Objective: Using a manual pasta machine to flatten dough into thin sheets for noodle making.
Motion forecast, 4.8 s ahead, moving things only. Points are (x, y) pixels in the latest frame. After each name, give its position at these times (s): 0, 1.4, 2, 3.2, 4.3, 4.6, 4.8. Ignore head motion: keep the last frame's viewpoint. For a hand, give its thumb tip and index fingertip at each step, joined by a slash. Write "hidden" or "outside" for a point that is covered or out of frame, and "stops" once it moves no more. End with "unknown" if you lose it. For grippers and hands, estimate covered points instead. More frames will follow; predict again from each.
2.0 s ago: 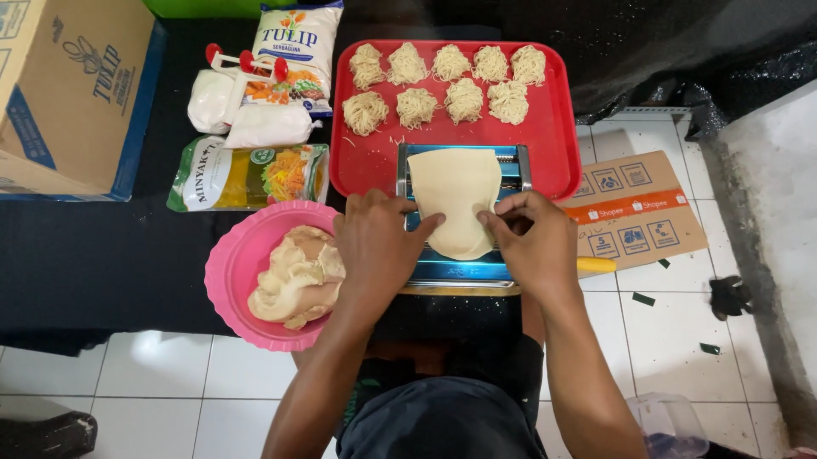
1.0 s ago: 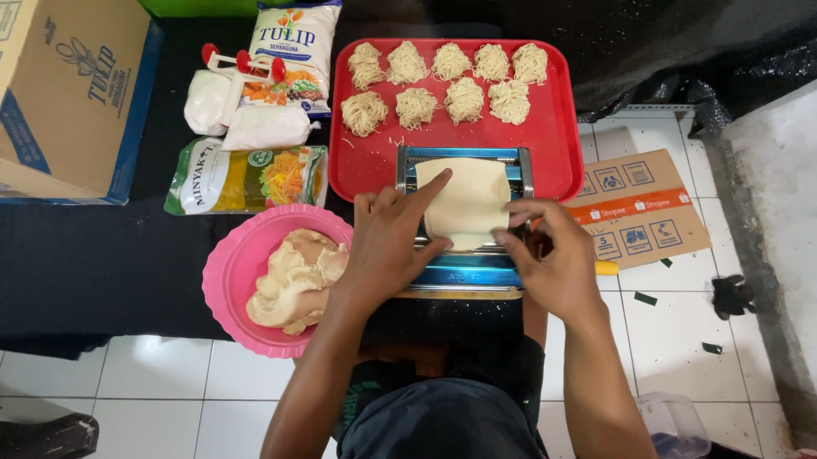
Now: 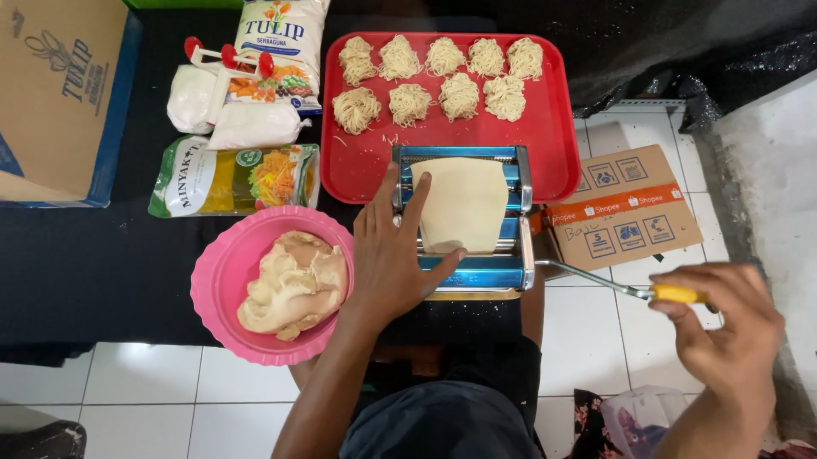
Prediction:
flattened dough sheet: (461, 204) (463, 228) (460, 244) hidden (473, 325) (469, 328) (482, 252)
pasta machine crank with yellow grip: (666, 293) (638, 200) (599, 326) (632, 335) (610, 244) stops
left hand: (462, 247)/(428, 174) (467, 245)/(428, 175) (463, 250)/(426, 180) (426, 297)/(414, 305) (467, 331)/(470, 325) (469, 305)/(472, 295) (471, 217)/(473, 209)
right hand: (658, 295)/(657, 288) (643, 183)/(631, 190) (590, 304)/(600, 326) (615, 340)/(626, 323) (507, 345)/(504, 306) (490, 333)/(489, 312) (512, 258)/(514, 247)

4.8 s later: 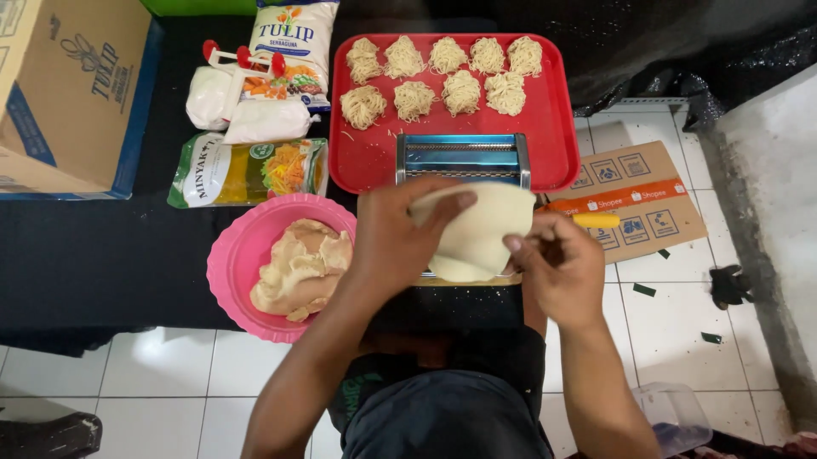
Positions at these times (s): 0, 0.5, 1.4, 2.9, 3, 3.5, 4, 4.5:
flattened dough sheet: (480, 231) (464, 172) (461, 173) (462, 211) (463, 214) (459, 224) stops
pasta machine crank with yellow grip: (595, 221) (595, 221) (589, 297) (618, 177) (590, 191) (614, 311) (603, 311) (650, 226)
left hand: (468, 193)/(470, 187) (455, 142)/(428, 96) (458, 232)/(458, 234) (468, 242)/(438, 155) (470, 243)/(441, 157) (466, 242)/(437, 153) (466, 245)/(442, 166) (469, 240)/(448, 163)
right hand: (509, 239)/(511, 228) (535, 177)/(535, 164) (587, 295)/(587, 314) (604, 181)/(605, 167) (577, 199)/(577, 188) (604, 318)/(600, 302) (574, 268)/(598, 309) (663, 223)/(640, 221)

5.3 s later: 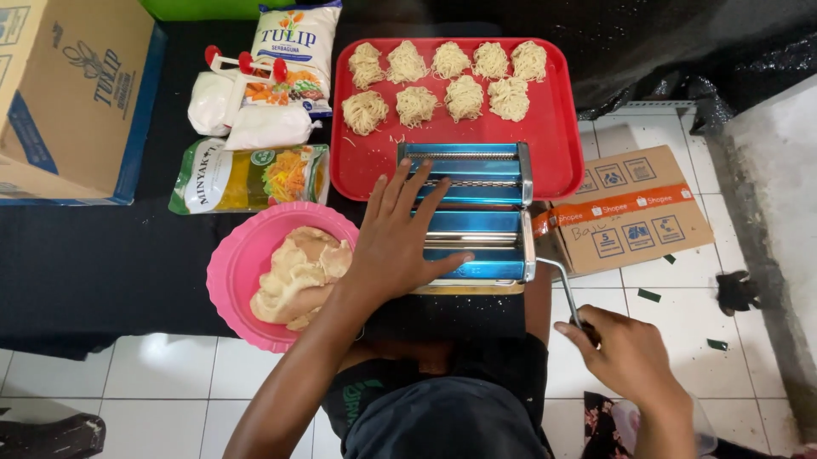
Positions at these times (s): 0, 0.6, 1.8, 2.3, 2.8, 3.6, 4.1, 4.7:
flattened dough sheet: hidden hidden (465, 315) (481, 241) (467, 208) (467, 208) (465, 208) (472, 186)
pasta machine crank with yellow grip: (582, 326) (574, 296) (605, 302) stops
left hand: (471, 256)/(448, 180) (469, 252)/(449, 182) (433, 322)/(426, 322) (435, 207)/(423, 187) (398, 243)/(391, 223) (395, 250)/(387, 218) (436, 220)/(418, 208) (428, 186)/(420, 149)
right hand: (560, 330)/(594, 340) (572, 303)/(584, 311) (500, 329)/(507, 327) (536, 212)/(539, 197) (525, 246)/(532, 236) (525, 252)/(531, 233) (494, 210)/(506, 210) (509, 189)/(543, 136)

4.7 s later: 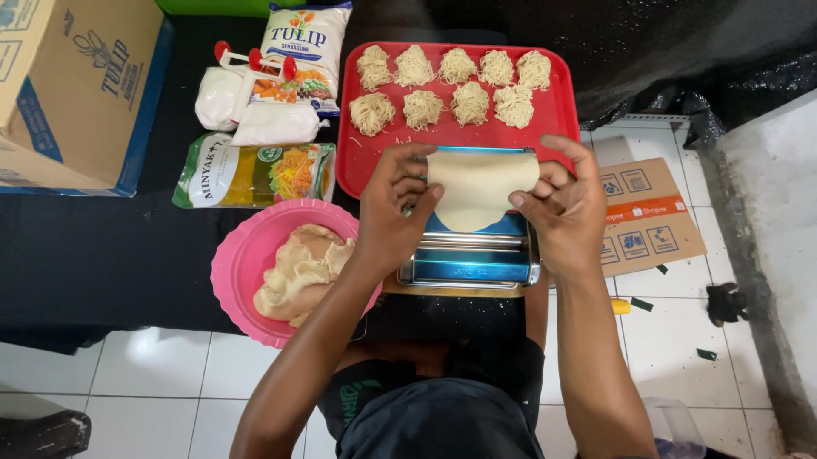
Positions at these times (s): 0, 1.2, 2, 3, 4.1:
flattened dough sheet: (476, 189) (476, 211) (474, 205) (477, 220) (475, 235)
pasta machine crank with yellow grip: (618, 306) (585, 305) (658, 235) (661, 277) (658, 290)
left hand: (433, 187)/(427, 151) (452, 193)/(458, 157) (473, 188)/(481, 131) (478, 196)/(490, 182) (463, 222)/(474, 214)
right hand: (512, 192)/(547, 142) (580, 251)/(586, 249) (637, 241)/(641, 227) (634, 279)/(640, 270) (643, 285)/(637, 286)

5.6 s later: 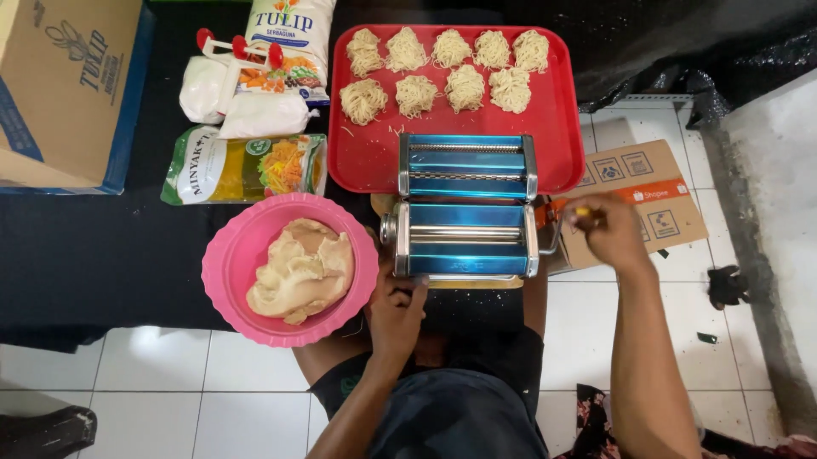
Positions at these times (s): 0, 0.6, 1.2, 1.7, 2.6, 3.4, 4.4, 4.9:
flattened dough sheet: hidden hidden (475, 354) (473, 187) (455, 183) stops
pasta machine crank with yellow grip: (582, 213) (596, 271) (596, 271) (596, 271) (563, 271) (606, 267) (606, 267) (596, 307)
left hand: (428, 281)/(399, 261) (432, 272)/(404, 259) (434, 346)/(429, 351) (449, 181)/(413, 111) (389, 238)/(384, 210) (413, 205)/(401, 200) (445, 231)/(449, 184) (445, 217)/(441, 187)
right hand: (561, 220)/(558, 209) (488, 287)/(500, 274) (530, 340)/(532, 345) (515, 197)/(541, 153) (561, 264)/(561, 257) (508, 227)/(517, 210) (502, 240)/(502, 197) (587, 308)/(589, 322)

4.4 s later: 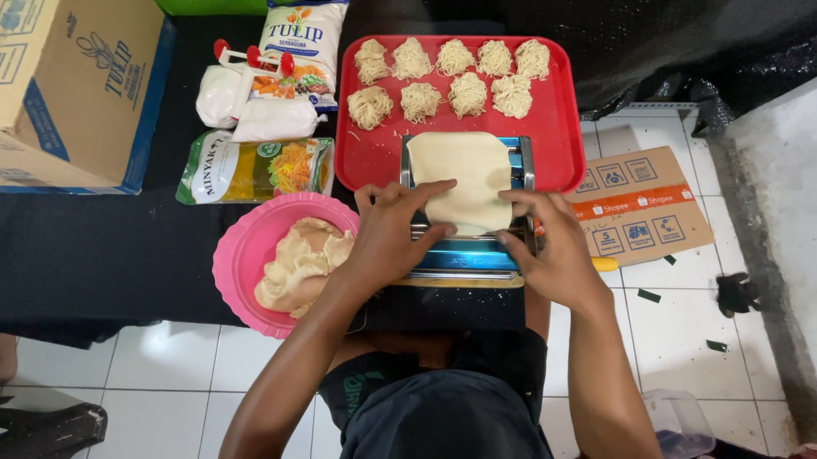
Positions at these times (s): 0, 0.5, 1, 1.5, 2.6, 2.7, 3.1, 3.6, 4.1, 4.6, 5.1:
flattened dough sheet: (462, 182) (460, 183) (458, 185) (457, 185) (459, 203) (459, 206) (458, 211) (465, 220) (463, 228) (458, 235) hidden
pasta machine crank with yellow grip: (604, 264) (597, 307) (655, 218) (570, 257) (574, 266) (583, 295) (658, 270) (576, 233) (656, 292) (576, 230) (649, 313)
left hand: (447, 229)/(451, 184) (447, 216)/(443, 187) (459, 230)/(425, 176) (457, 231)/(437, 180) (458, 234)/(438, 183) (457, 234)/(439, 184) (459, 231)/(445, 183) (462, 234)/(449, 186) (461, 235)/(444, 184) (464, 235)/(448, 185) (438, 288)/(440, 284)
right hand: (503, 239)/(502, 197) (589, 308)/(591, 323) (649, 220)/(641, 215) (568, 258)/(562, 256) (571, 271)/(563, 260) (572, 301)/(570, 294) (651, 261)/(641, 262) (572, 243)/(564, 227) (635, 293)/(639, 289) (563, 233)/(564, 230) (643, 330)/(630, 305)

